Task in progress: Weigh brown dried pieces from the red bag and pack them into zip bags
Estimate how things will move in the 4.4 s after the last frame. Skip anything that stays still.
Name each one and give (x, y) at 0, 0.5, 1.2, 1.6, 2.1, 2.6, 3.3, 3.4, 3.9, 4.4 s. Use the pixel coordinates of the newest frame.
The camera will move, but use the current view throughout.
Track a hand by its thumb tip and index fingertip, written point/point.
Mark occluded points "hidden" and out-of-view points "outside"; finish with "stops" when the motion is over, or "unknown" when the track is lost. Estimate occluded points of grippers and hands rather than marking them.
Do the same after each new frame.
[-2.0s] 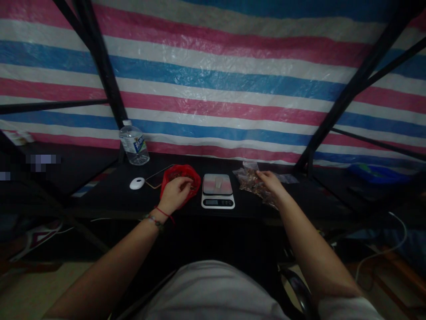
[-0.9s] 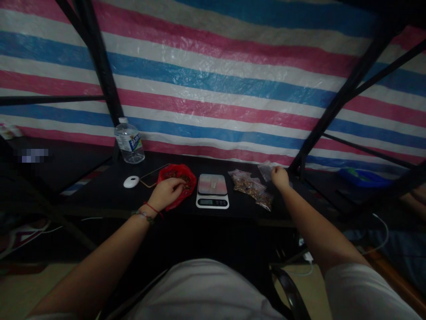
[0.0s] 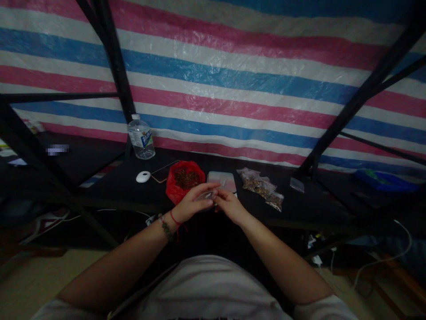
clear zip bag: (212, 193) (213, 207) (216, 207) (217, 206) (174, 172) (163, 168) (167, 174) (168, 175) (162, 173) (161, 170)
left hand: (213, 201)/(217, 188) (214, 206)/(218, 194) (218, 216)/(221, 198) (215, 213)/(221, 203) (176, 175)/(174, 168) (171, 173)/(169, 166) (174, 181)/(173, 178) (175, 182)/(174, 178) (173, 178)/(171, 174) (171, 174)/(167, 169)
right hand: (210, 195)/(208, 198) (214, 204)/(209, 209) (214, 210)/(212, 210) (208, 211)/(208, 207) (224, 180)/(225, 169) (199, 180)/(198, 170) (185, 177)/(183, 176) (184, 178)/(181, 176) (184, 179)/(181, 171) (188, 178)/(186, 170)

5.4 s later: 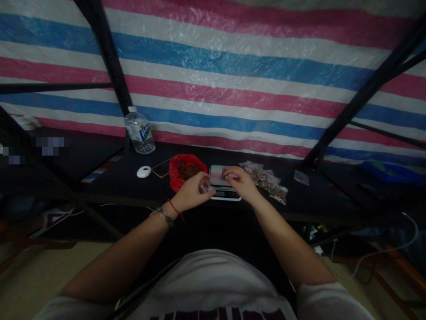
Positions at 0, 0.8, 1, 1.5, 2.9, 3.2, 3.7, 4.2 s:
clear zip bag: (205, 186) (218, 186) (224, 179) (220, 177) (210, 205) stops
left hand: (214, 192)/(211, 180) (202, 189)/(210, 180) (205, 181)/(208, 174) (211, 185)/(209, 175) (217, 217)/(214, 207) (216, 217)/(218, 206) stops
right hand: (228, 177)/(224, 175) (223, 194)/(219, 181) (230, 187)/(227, 174) (229, 185)/(223, 175) (191, 174)/(186, 174) (191, 172)/(185, 173) (196, 167)/(192, 166) (229, 169)/(225, 167)

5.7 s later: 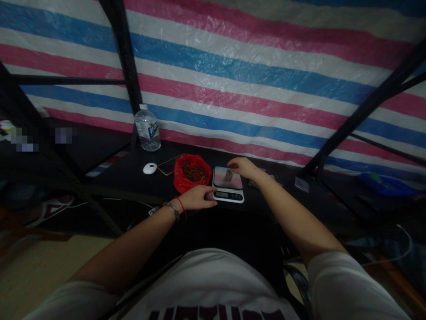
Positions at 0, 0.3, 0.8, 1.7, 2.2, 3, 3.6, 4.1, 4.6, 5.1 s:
clear zip bag: (209, 196) (208, 192) (208, 192) (214, 186) (215, 181) (215, 166) (205, 176) (180, 159) (184, 165) (199, 175)
left hand: (216, 204)/(220, 194) (215, 199)/(216, 189) (215, 199)/(217, 189) (219, 198)/(219, 176) (219, 193)/(214, 169) (205, 172)/(203, 174) (212, 186)/(210, 168) (191, 161)/(184, 154) (187, 159)/(187, 157) (209, 179)/(207, 172)
right hand: (231, 171)/(227, 167) (231, 171)/(227, 169) (233, 172)/(229, 172) (222, 184)/(218, 187) (217, 188)/(210, 181) (225, 174)/(218, 171) (209, 177)/(205, 176) (198, 174)/(193, 174) (203, 169)/(196, 169) (236, 169)/(229, 164)

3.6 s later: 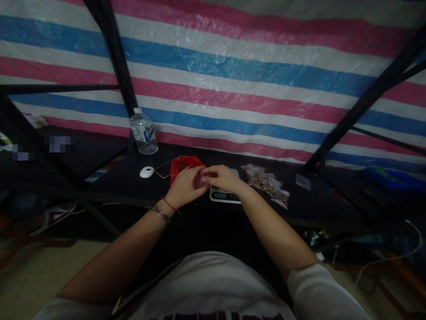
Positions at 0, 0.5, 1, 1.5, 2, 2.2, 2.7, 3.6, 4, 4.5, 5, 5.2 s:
clear zip bag: (201, 178) (174, 162) (179, 167) (195, 177) (199, 181) (200, 182) (213, 201) (214, 223) (214, 224) stops
left hand: (208, 187)/(206, 169) (185, 163)/(178, 156) (181, 161)/(182, 159) (205, 181)/(203, 174) (208, 187)/(207, 180) (209, 189)/(208, 181) (218, 207)/(222, 194) (215, 238)/(219, 226) (215, 240)/(220, 229) stops
right hand: (205, 178)/(201, 177) (195, 175)/(190, 176) (200, 171)/(193, 170) (234, 169)/(227, 164) (236, 171)/(230, 171) (237, 171)/(230, 170) (217, 202)/(209, 206) (192, 180)/(191, 179) (194, 175)/(193, 175) (197, 172)/(195, 172) (216, 161)/(214, 161) (230, 165)/(229, 166)

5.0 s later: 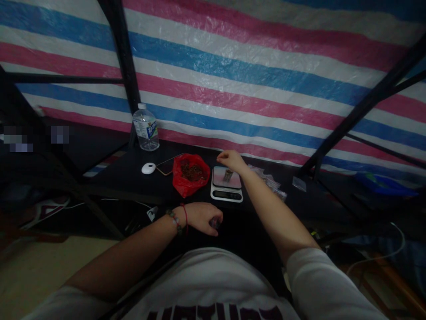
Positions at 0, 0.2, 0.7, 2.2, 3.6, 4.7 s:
clear zip bag: (215, 222) (215, 224) (214, 223) (215, 205) (202, 186) (202, 185)
bunch of brown dried pieces: (228, 176) (228, 176) (228, 176) (228, 176) (235, 165) (231, 168)
left hand: (216, 237)/(220, 227) (216, 238)/(220, 228) (216, 237)/(219, 227) (221, 215)/(220, 206) (210, 189)/(208, 186) (209, 189)/(208, 187)
right hand: (218, 161)/(216, 161) (231, 165)/(230, 165) (231, 170)/(229, 170) (242, 178)/(234, 175) (230, 168)/(231, 159) (227, 171)/(228, 163)

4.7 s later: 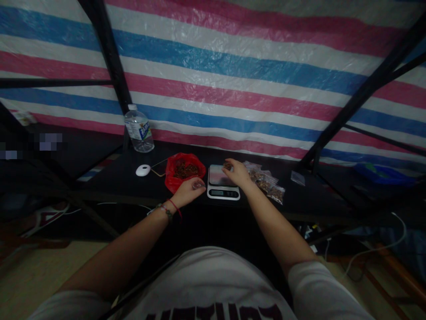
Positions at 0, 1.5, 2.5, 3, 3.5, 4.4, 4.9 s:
clear zip bag: (198, 185) (209, 190) (218, 183) (212, 195) (206, 192) (207, 188) (212, 190)
bunch of brown dried pieces: (227, 166) (224, 174) (224, 174) (224, 174) (224, 175) (215, 184) (209, 191)
left hand: (205, 189)/(204, 186) (210, 196)/(212, 185) (207, 180)/(205, 173) (213, 205)/(214, 189) (214, 203)/(211, 186) (214, 195)/(209, 184) (218, 200)/(214, 188)
right hand: (224, 170)/(224, 160) (213, 192)/(208, 195) (226, 185)/(221, 182) (211, 201)/(209, 196) (224, 179)/(224, 172) (216, 189)/(212, 179) (219, 193)/(214, 182)

